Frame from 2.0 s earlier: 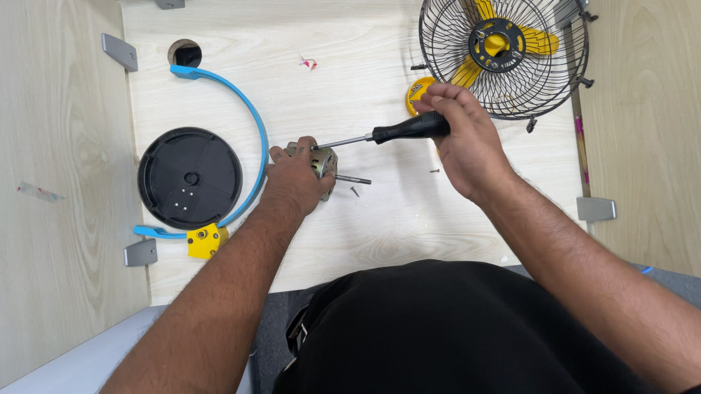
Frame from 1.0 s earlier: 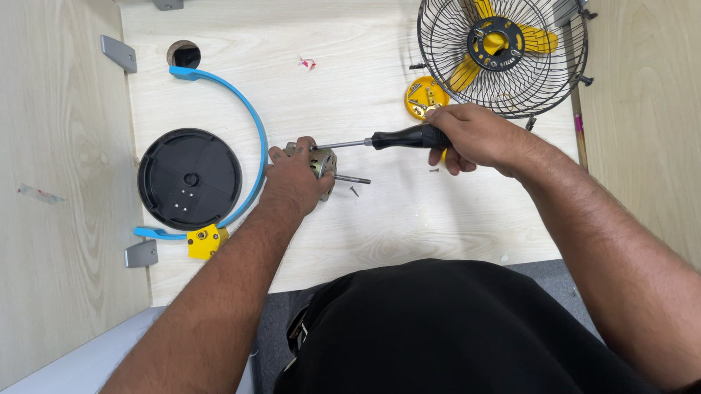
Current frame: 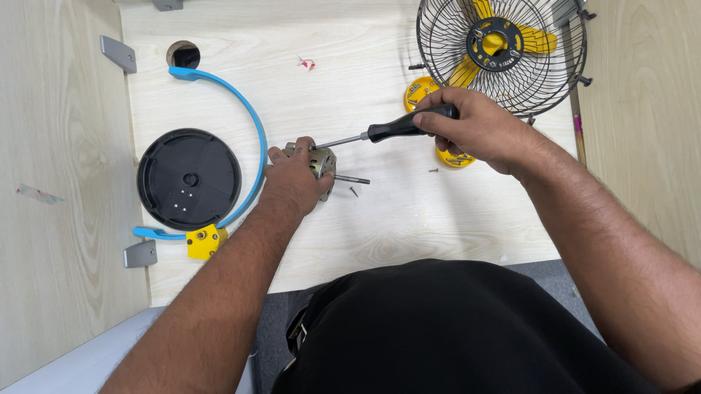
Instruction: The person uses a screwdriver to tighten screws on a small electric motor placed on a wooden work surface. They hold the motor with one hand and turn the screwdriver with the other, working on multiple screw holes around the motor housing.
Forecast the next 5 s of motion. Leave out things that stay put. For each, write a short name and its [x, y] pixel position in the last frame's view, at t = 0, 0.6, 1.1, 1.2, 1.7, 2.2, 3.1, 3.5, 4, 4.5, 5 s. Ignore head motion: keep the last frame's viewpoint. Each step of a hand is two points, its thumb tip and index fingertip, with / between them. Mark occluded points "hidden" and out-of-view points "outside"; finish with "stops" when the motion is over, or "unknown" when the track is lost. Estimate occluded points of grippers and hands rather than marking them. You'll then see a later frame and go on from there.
right hand: [419, 119]/[420, 118] [421, 111]/[420, 122] [420, 109]/[418, 99] [415, 121]/[414, 100] [423, 115]/[424, 120] [418, 107]/[416, 109] [411, 115]/[408, 119] [420, 117]/[415, 131] [418, 109]/[411, 123] [428, 109]/[421, 139] [410, 133]/[413, 131]

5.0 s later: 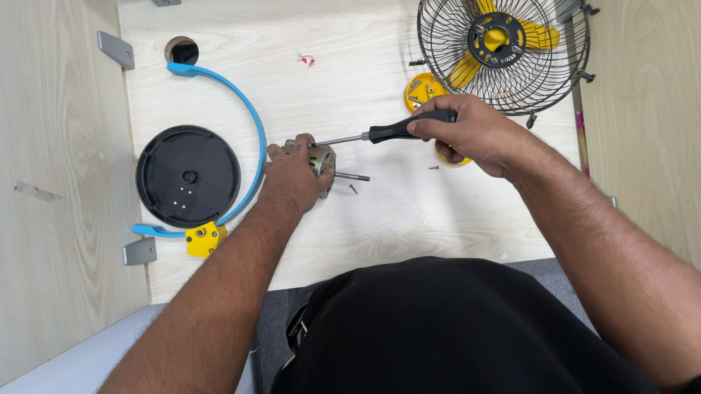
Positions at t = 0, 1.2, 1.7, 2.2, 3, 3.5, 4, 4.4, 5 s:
left hand: [331, 178]/[309, 143] [330, 177]/[308, 144] [328, 180]/[296, 133] [330, 177]/[294, 137] stops
right hand: [411, 131]/[415, 129] [413, 128]/[417, 139] [420, 110]/[413, 132] [411, 120]/[413, 140] [406, 122]/[411, 125] [407, 119]/[411, 136] [405, 131]/[411, 136] [406, 132]/[411, 136] [412, 121]/[411, 116]

